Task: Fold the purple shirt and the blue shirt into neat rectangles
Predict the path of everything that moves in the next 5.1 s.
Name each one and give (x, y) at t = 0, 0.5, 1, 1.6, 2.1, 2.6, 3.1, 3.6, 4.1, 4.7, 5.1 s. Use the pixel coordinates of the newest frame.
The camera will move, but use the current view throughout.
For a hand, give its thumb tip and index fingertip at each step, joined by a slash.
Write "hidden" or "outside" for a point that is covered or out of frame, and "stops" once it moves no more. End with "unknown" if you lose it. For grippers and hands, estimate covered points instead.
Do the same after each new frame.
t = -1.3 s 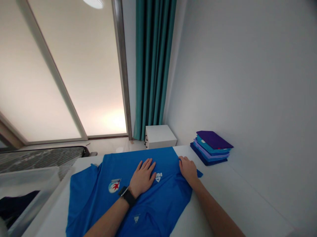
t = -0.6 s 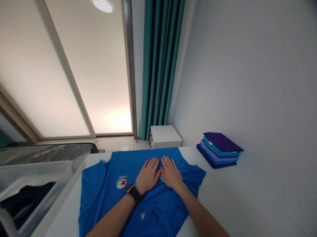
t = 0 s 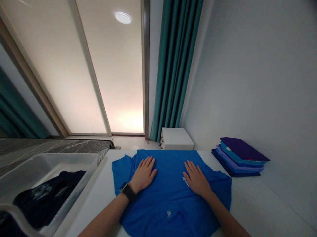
left hand: (156, 170)/(155, 160) (142, 171)/(141, 162) (133, 162)/(136, 154) (131, 150)/(134, 150) (134, 162)/(138, 161) (141, 156)/(142, 150) (137, 152)/(138, 149) (133, 151)/(133, 151) (134, 149)/(135, 149) (133, 148)/(136, 148) (134, 151)/(139, 146)
right hand: (183, 173)/(185, 163) (169, 169)/(170, 160) (151, 167)/(150, 161) stops

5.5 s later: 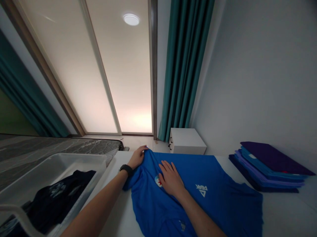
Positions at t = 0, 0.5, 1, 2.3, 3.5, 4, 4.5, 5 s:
blue T-shirt with chest logos: (181, 192) (182, 191) (182, 192) (183, 193) (172, 186) (171, 189) (167, 186) (167, 197)
left hand: (143, 154)/(149, 149) (146, 154)/(146, 151) (147, 153)/(147, 150) (139, 153)/(141, 149) (143, 160)/(140, 152) (158, 178)/(158, 166) (152, 177)/(154, 166) unknown

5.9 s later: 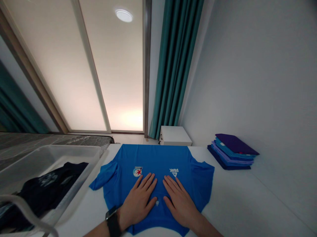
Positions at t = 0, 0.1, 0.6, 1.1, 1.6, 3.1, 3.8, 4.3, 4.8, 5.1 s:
left hand: (156, 199)/(160, 180) (157, 196)/(160, 178) (146, 163)/(146, 154) (129, 150)/(127, 145) (128, 152)/(126, 146) (141, 178)/(141, 165) (166, 181)/(167, 168) (196, 174)/(199, 171) stops
right hand: (164, 197)/(161, 181) (165, 194)/(162, 179) (171, 172)/(169, 163) (171, 154)/(173, 148) (175, 157)/(178, 151) (172, 188)/(175, 173) (179, 187)/(180, 173) (201, 189)/(202, 177) (208, 196)/(209, 183) (222, 184)/(223, 175)

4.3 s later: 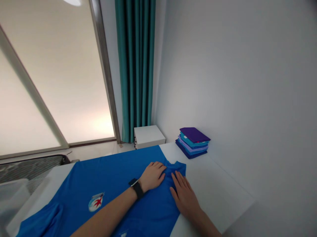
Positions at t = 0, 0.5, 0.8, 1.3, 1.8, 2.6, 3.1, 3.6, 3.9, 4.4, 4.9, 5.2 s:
left hand: (165, 174)/(167, 169) (166, 173)/(169, 166) (166, 173)/(169, 168) (165, 167)/(167, 166) (157, 154)/(162, 160) (153, 161)/(156, 160) (153, 161)/(155, 161) (154, 161)/(156, 160) (153, 160)/(155, 160) (152, 160)/(154, 160) (151, 159)/(152, 160) (158, 165)/(160, 158)
right hand: (170, 187)/(171, 174) (176, 192)/(177, 177) (188, 175)/(188, 166) (190, 169)/(188, 168) (164, 168)/(163, 159) (161, 160)/(160, 158) (166, 157)/(164, 156) (164, 160)/(162, 159) (165, 158)/(164, 159) (154, 172)/(156, 161) (161, 177)/(160, 165) (163, 183)/(162, 168)

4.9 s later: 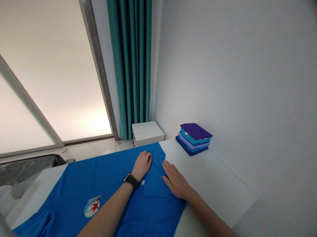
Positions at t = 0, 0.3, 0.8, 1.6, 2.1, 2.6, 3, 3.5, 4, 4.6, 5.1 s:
left hand: (151, 157)/(152, 158) (159, 164)/(160, 156) (149, 200)/(151, 197) (146, 193)/(148, 196) (145, 196)/(147, 197) (146, 194)/(147, 196) (146, 191)/(151, 183) (152, 173)/(156, 161) (153, 172)/(156, 161) (154, 172)/(156, 161) (153, 167)/(154, 158)
right hand: (163, 177)/(161, 163) (164, 183)/(163, 167) (168, 178)/(163, 170) (175, 177)/(169, 172) (174, 178)/(168, 174) (160, 177)/(159, 165) (153, 178)/(154, 165) (154, 178)/(154, 164) (154, 179)/(155, 165) (163, 195)/(161, 177) (178, 177)/(173, 165)

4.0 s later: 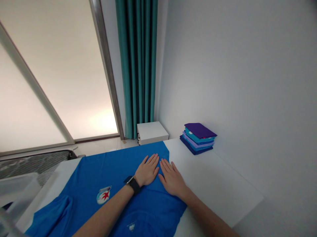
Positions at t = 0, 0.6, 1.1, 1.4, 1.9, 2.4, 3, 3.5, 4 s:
left hand: (158, 168)/(161, 158) (159, 168)/(161, 158) (158, 163)/(159, 155) (168, 177)/(169, 166) (156, 176)/(157, 164) (154, 176)/(155, 164) (154, 175)/(156, 164) (163, 171)/(165, 160) (158, 169)/(159, 158)
right hand: (159, 175)/(160, 162) (167, 189)/(166, 173) (182, 173)/(177, 162) (173, 183)/(168, 170) (171, 187)/(168, 173) (161, 167)/(163, 157) (173, 163)/(171, 156) (165, 169)/(163, 159) (164, 170)/(163, 159)

